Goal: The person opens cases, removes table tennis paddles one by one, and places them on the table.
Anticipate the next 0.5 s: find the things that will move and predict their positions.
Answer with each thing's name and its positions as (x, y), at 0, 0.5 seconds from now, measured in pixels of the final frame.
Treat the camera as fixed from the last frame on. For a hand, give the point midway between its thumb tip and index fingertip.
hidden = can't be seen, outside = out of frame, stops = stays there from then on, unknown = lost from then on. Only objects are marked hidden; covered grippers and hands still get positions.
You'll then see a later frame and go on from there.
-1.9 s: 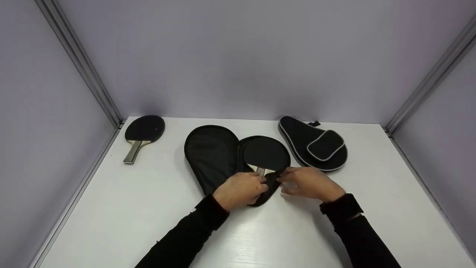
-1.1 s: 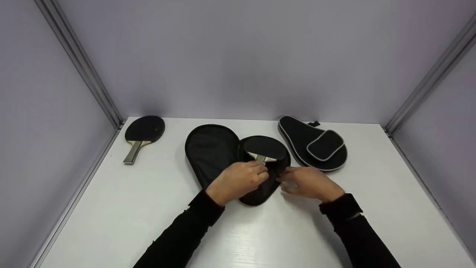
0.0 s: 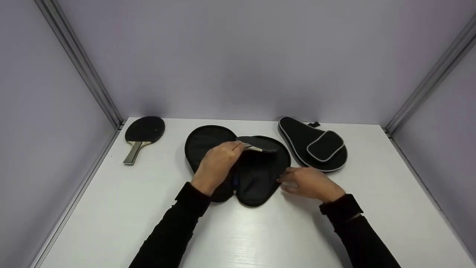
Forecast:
black table tennis paddle: (255, 145) (249, 138)

